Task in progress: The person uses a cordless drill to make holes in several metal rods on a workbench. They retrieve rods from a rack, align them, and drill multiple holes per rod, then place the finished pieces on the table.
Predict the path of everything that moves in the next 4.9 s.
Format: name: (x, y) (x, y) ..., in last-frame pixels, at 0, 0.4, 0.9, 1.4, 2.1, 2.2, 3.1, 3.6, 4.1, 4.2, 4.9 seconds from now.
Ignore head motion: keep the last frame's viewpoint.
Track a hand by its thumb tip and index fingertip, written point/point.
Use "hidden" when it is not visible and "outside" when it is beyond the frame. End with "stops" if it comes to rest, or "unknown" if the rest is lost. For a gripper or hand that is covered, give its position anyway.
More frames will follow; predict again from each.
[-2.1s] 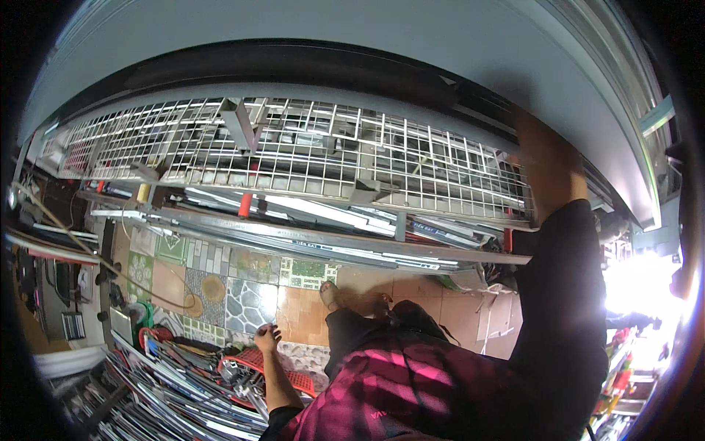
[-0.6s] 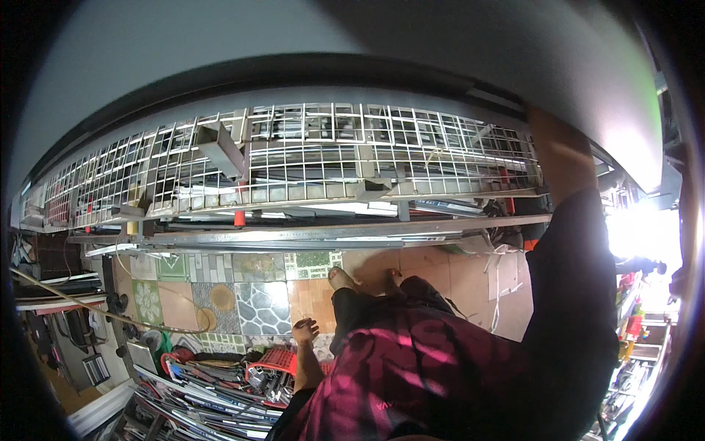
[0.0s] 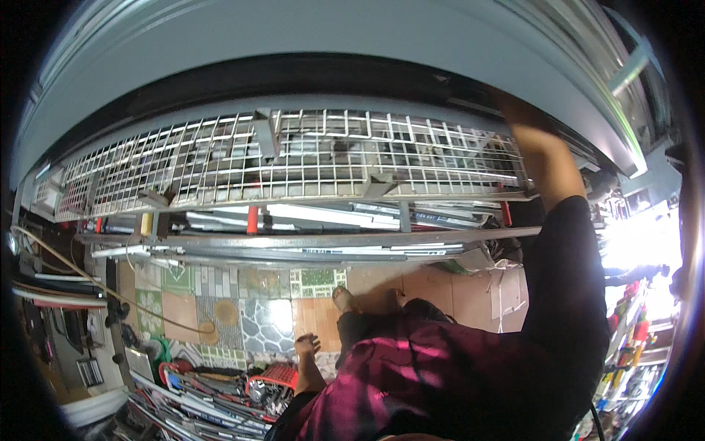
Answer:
bundle of dark metal rods: hidden hidden (499, 342) (554, 360) (595, 352) (598, 353) (602, 354) (603, 354) (602, 355) (599, 356) (596, 355)
left hand: (310, 333)/(311, 332) (316, 331)/(316, 331) (389, 334)/(385, 330) (449, 308)/(447, 303) (544, 300)/(544, 297) (546, 299)/(546, 296) (609, 334)/(610, 334) stops
right hand: (473, 67)/(470, 64) (459, 78)/(454, 71) (491, 344)/(489, 337) (556, 356)/(548, 358) (597, 348)/(593, 348) (600, 348)/(597, 349) (600, 352)/(601, 355) (603, 353)/(604, 355) (603, 353)/(604, 356) (602, 350)/(601, 356) (599, 352)/(596, 355)

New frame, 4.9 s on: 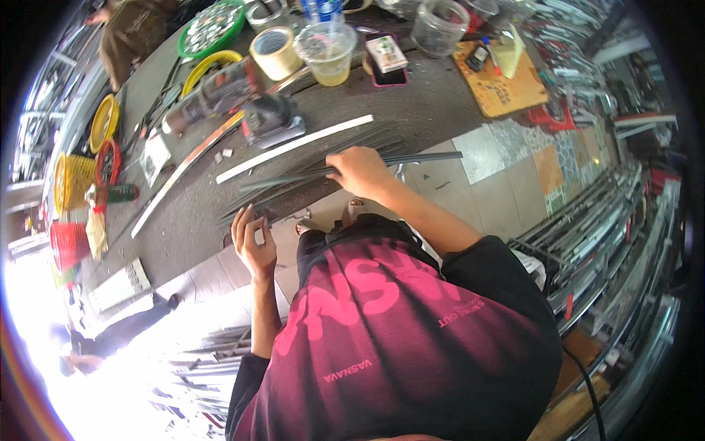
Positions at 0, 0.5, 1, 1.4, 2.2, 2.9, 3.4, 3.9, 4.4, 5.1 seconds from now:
bundle of dark metal rods: (342, 169) (332, 147) (331, 147) (331, 150) (309, 167) (311, 174) stops
gray and red cordless drill: (229, 95) (229, 95) (229, 95) (229, 95) (229, 95) (240, 89) (323, 162) (403, 177) (413, 204) (472, 178)
left hand: (263, 222)/(261, 221) (276, 210)/(274, 209) (279, 205)/(276, 204) (281, 207)/(280, 202) (283, 204)/(281, 200) (248, 205)/(247, 196) (181, 234)/(177, 226) (248, 198)/(249, 188) (290, 185)/(294, 178) (385, 150)/(385, 132)
right hand: (329, 178)/(333, 168) (329, 153)/(331, 141) (325, 152)/(324, 141) (320, 160)/(323, 146) (298, 163)/(286, 157) (257, 112)/(256, 74) (324, 178)/(309, 152) (392, 211)/(387, 184) (400, 238)/(401, 210) (456, 212)/(450, 202)

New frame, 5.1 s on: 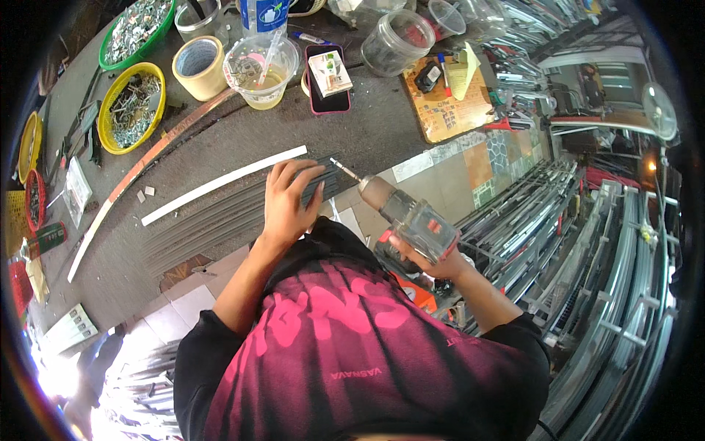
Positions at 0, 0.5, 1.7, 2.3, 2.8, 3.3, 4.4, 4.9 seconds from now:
gray and red cordless drill: (412, 218) (411, 181) (408, 173) (407, 172) (405, 173) (402, 171) (388, 171) (390, 173)
left hand: (320, 185)/(320, 166) (322, 165)/(324, 155) (322, 167)/(326, 155) (331, 163)/(332, 152) (331, 164)/(333, 153) (331, 164)/(329, 154) (323, 170)/(323, 159) (322, 167)/(323, 157)
right hand: (393, 250)/(388, 239) (410, 204)/(409, 190) (415, 203)/(408, 178) (418, 204)/(408, 175) (415, 203)/(406, 170) (419, 200)/(408, 158) (402, 189)/(398, 158) (406, 188)/(398, 160)

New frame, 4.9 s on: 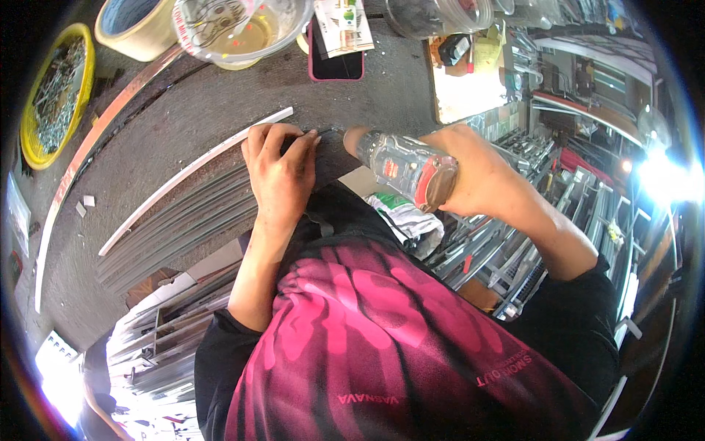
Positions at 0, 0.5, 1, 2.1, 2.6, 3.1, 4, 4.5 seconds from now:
gray and red cordless drill: (401, 165) (403, 158) (410, 157) (377, 177) (381, 178) (377, 183) (377, 185) (389, 191)
dark metal rod: (201, 189) (199, 192) (200, 188) (195, 184) (195, 189) (196, 189) (181, 233) (221, 222)
left hand: (309, 145)/(314, 133) (315, 141)/(315, 133) (312, 143)/(312, 134) (285, 144)/(280, 126) (281, 149)/(280, 127) (259, 158)/(259, 141) (294, 154)/(275, 146) (282, 174)/(273, 171)
right hand: (421, 192)/(414, 152) (426, 180)/(413, 131) (430, 189)/(427, 154) (374, 198)/(377, 172) (375, 201)/(378, 181) (374, 215)/(374, 187) (371, 206)/(378, 188) (378, 212)/(384, 193)

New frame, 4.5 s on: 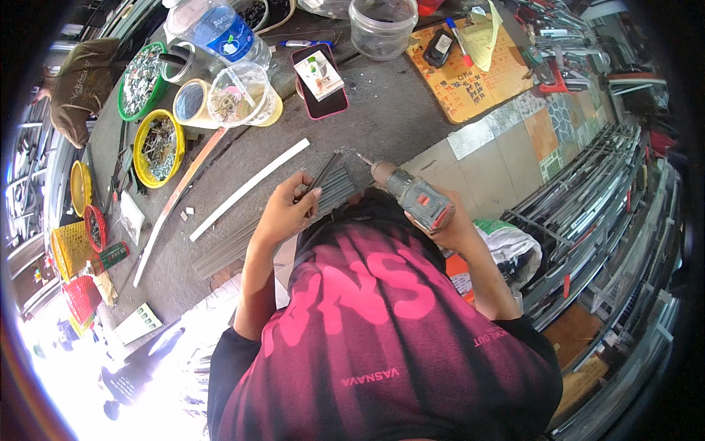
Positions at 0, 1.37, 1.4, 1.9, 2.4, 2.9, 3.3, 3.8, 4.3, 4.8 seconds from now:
dark metal rod: (275, 225) (287, 232) (287, 232) (275, 230) (260, 229) (249, 228) (255, 212) (256, 204) stops
left hand: (318, 190)/(315, 190) (323, 196)/(323, 176) (323, 196)/(323, 176) (314, 198)/(321, 176) (297, 191)/(302, 168) (297, 184)/(307, 156) (300, 175)/(305, 159) (303, 178)/(300, 163) (342, 168)/(339, 156) (338, 170)/(334, 163)

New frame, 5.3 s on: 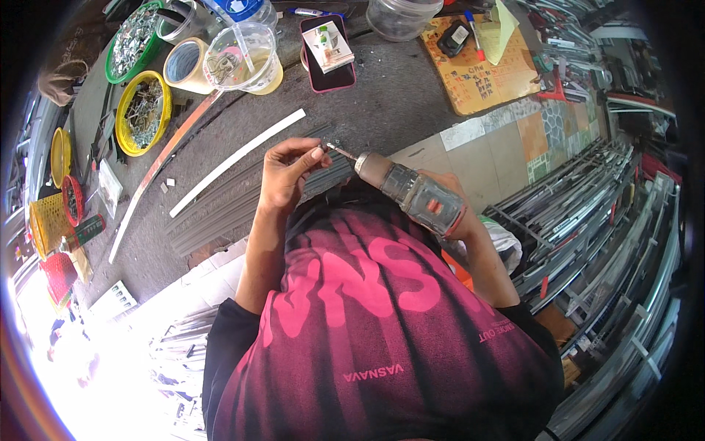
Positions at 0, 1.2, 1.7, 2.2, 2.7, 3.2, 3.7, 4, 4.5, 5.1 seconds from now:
gray and red cordless drill: (413, 194) (416, 184) (411, 185) (414, 177) (412, 167) (410, 165) (403, 164) (401, 163) (399, 163) (395, 161)
left hand: (315, 153)/(317, 142) (320, 150)/(333, 145) (324, 160)/(324, 149) (325, 159)/(326, 149) (328, 158)/(328, 150) (328, 158)/(328, 150) (329, 158)/(328, 149) (340, 155)/(340, 145) (342, 156)/(342, 147) (338, 158)/(335, 149)
right hand: (408, 221)/(409, 194) (419, 202)/(433, 188) (409, 209)/(405, 168) (416, 209)/(414, 167) (418, 195)/(415, 159) (414, 195)/(412, 158) (412, 189)/(408, 159) (410, 190)/(408, 161) (408, 193)/(407, 161) (409, 192)/(412, 150)

